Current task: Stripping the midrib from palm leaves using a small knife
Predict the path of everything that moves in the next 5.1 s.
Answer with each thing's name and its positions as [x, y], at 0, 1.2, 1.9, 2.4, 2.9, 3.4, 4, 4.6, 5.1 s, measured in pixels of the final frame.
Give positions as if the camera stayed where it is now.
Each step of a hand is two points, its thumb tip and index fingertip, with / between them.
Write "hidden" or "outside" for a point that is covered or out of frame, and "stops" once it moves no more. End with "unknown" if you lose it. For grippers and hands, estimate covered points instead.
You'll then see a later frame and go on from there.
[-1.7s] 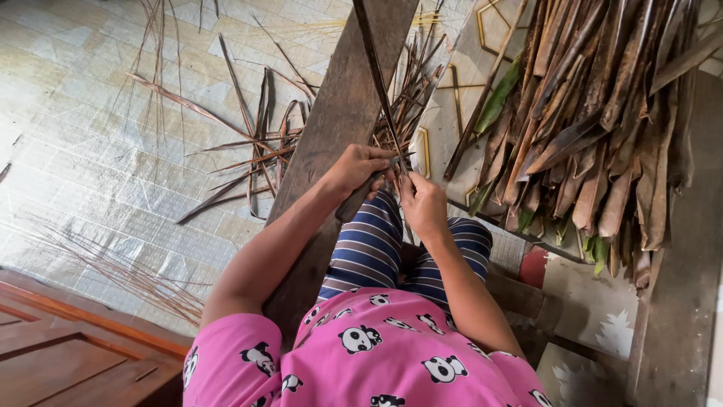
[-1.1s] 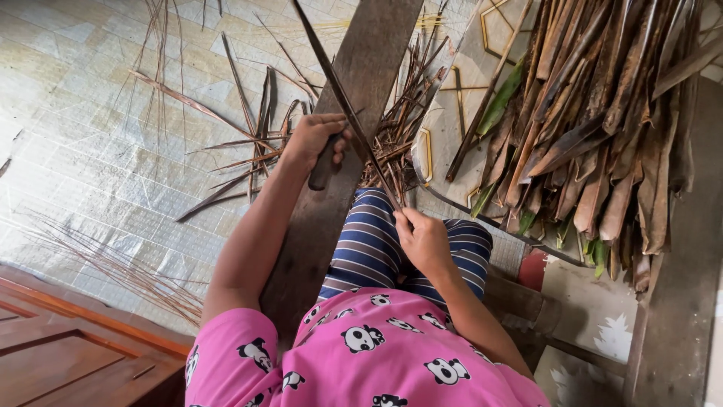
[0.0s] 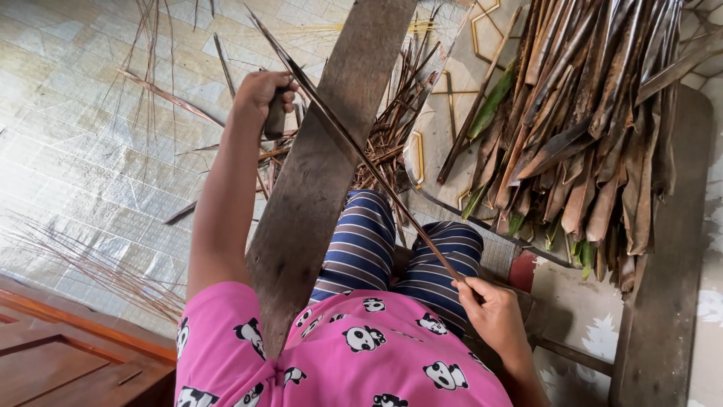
small knife with wooden handle: [276, 104] [358, 171] [351, 173] [353, 176] [354, 178] [355, 170] [341, 159] [326, 149] [329, 149]
dried palm leaf with midrib: [350, 145] [363, 119] [361, 130] [362, 128] [363, 143] [366, 145] [370, 153] [362, 175] [371, 188]
left hand: [289, 83]/[292, 77] [389, 152]/[373, 170] [379, 154]/[369, 162] [381, 157]/[374, 163] [379, 151]/[375, 162] [377, 148]/[370, 159] [358, 131]/[353, 142] [334, 111]/[330, 130] [340, 115]/[339, 117]
right hand: [461, 286]/[453, 283] [394, 183]/[392, 179] [376, 179]/[371, 180] [375, 175]/[376, 174] [392, 161]/[395, 159] [421, 157]/[419, 157] [433, 184]/[428, 184] [403, 240]/[400, 240] [428, 267]/[423, 269]

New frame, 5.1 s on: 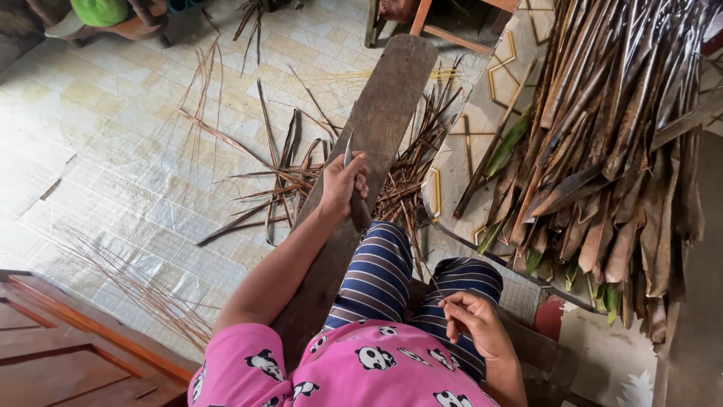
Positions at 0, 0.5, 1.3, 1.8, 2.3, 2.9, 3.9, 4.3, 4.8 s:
small knife with wooden handle: [354, 187] [354, 182] [352, 183] [352, 184] [359, 186] [372, 202] [383, 211] [379, 214] [380, 216]
dried palm leaf with midrib: [391, 224] [396, 222] [397, 219] [394, 210] [400, 221] [414, 228] [424, 216] stops
left hand: [365, 156]/[364, 158] [366, 156]/[357, 155] [358, 153]/[355, 158] [361, 155]/[357, 165] [371, 162]/[366, 168] [396, 182]/[393, 185] [398, 191]/[404, 181] [399, 194]/[406, 187] [400, 196]/[405, 189]
right hand: [446, 306]/[441, 307] [457, 317]/[450, 318] [462, 324]/[456, 326] [477, 337]/[469, 337] [463, 299]/[460, 290] [411, 220]/[409, 220] [419, 204]/[419, 205] stops

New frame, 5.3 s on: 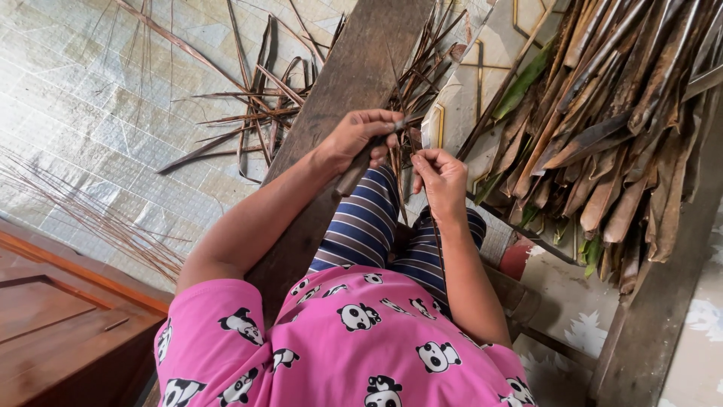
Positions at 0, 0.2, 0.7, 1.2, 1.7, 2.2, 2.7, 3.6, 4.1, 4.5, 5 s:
small knife with wooden handle: [368, 153] [356, 135] [329, 109] [334, 114] [364, 147] [363, 148] [363, 144] [368, 148] [366, 151] [370, 150] [358, 137]
dried palm leaf with midrib: [417, 161] [409, 165] [405, 171] [417, 159] [406, 130] [403, 131] [404, 130] [402, 131] stops
left hand: [394, 126]/[400, 117] [376, 107]/[383, 98] [340, 77]/[348, 65] [349, 76]/[361, 66] [389, 122]/[397, 112] [386, 123]/[392, 114] [387, 121]/[391, 112] [391, 125]/[394, 119] [388, 123]/[390, 118] [392, 127]/[395, 120] [377, 110]/[379, 104]
right hand: [413, 156]/[413, 158] [408, 162]/[408, 163] [406, 173]/[406, 177] [418, 158]/[414, 162] [410, 129]/[411, 134] [407, 131]/[406, 140] [405, 132]/[403, 137] [400, 129]/[401, 128] [393, 128]/[394, 130] [402, 129]/[401, 132] [399, 131]/[396, 136]

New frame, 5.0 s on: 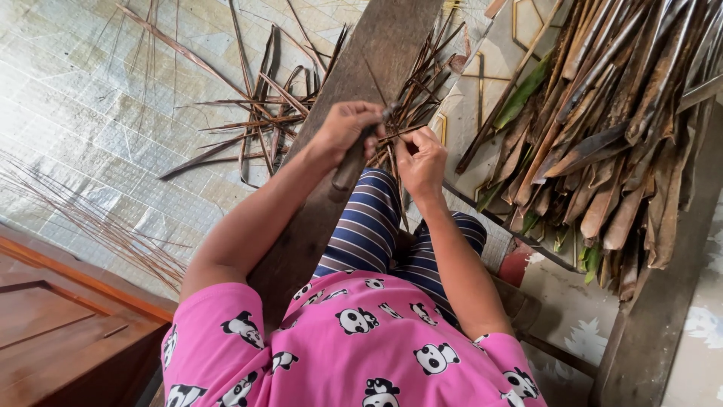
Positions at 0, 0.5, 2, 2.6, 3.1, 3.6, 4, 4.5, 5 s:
small knife with wooden handle: [361, 144] [318, 99] [360, 137] [328, 113] [300, 97] [377, 155] [361, 138] [338, 121] [368, 152]
dried palm leaf with midrib: [400, 138] [398, 142] [402, 135] [402, 147] [411, 158] [411, 140] [408, 144] [408, 152] [406, 154]
left hand: [380, 117]/[382, 112] [313, 68]/[309, 53] [379, 112]/[379, 106] [343, 86]/[346, 82] [305, 63]/[308, 53] [400, 136]/[408, 128] [378, 114]/[385, 105] [352, 86]/[369, 77] [392, 132]/[401, 126]
right hand: [401, 138]/[399, 142] [400, 144]/[401, 152] [405, 137]/[403, 138] [404, 151]/[404, 151] [410, 158]/[411, 164] [410, 142]/[412, 141] [407, 146]/[407, 144] [409, 153]/[407, 155] [400, 151]/[402, 153]

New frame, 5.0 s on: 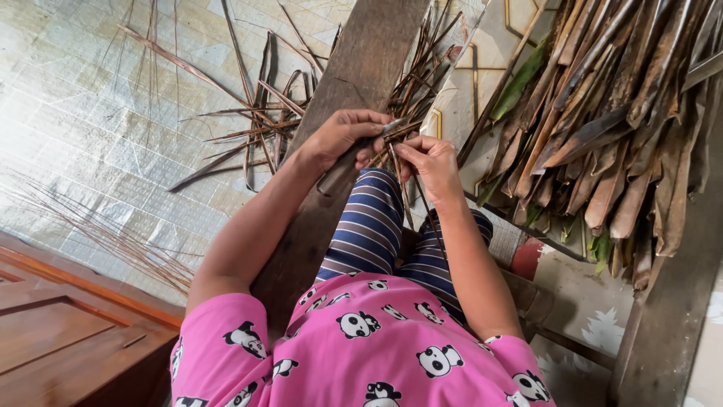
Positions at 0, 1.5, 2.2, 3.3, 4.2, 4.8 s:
small knife with wooden handle: [359, 150] [326, 122] [363, 154] [347, 139] [374, 158] [361, 145]
dried palm leaf with midrib: [398, 149] [394, 164] [400, 150] [396, 157] [410, 137] [404, 135]
left hand: [382, 128]/[390, 122] [341, 89]/[350, 77] [383, 133]/[395, 125] [369, 112]/[377, 107] [396, 135]/[404, 124] [374, 116]/[381, 108]
right hand: [392, 147]/[394, 149] [397, 167]/[394, 171] [395, 146]/[397, 144] [397, 153]/[396, 156] [412, 133]/[411, 134] [403, 138]/[401, 138]

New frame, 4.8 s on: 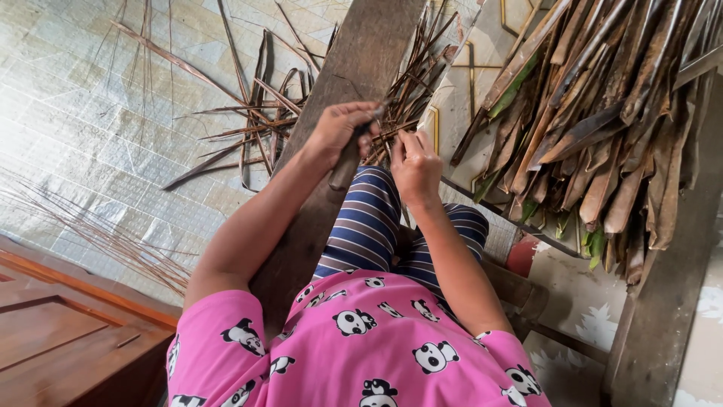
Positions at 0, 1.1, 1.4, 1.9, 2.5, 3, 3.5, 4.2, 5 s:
small knife with wooden handle: [357, 144] [348, 140] [325, 116] [367, 157] [331, 127] [366, 154] [347, 136] [356, 150] [324, 114]
dried palm leaf with midrib: [400, 133] [400, 135] [400, 139] [401, 137] [400, 142] [401, 135] [397, 139] [399, 142] [392, 158]
left hand: [370, 114]/[377, 106] [363, 109]/[368, 100] [326, 81]/[334, 69] [386, 133]/[391, 128] [345, 97]/[346, 95] [387, 131]/[394, 123] [367, 109]/[371, 104] [380, 127]/[389, 120] [329, 77]/[337, 63]
right hand: [398, 137]/[397, 137] [399, 140]/[398, 138] [401, 143]/[402, 136] [399, 141]/[397, 136] [401, 149]/[399, 146] [398, 136]/[400, 132] [397, 144]/[395, 141] [395, 136]/[393, 139] [395, 155]/[394, 159]

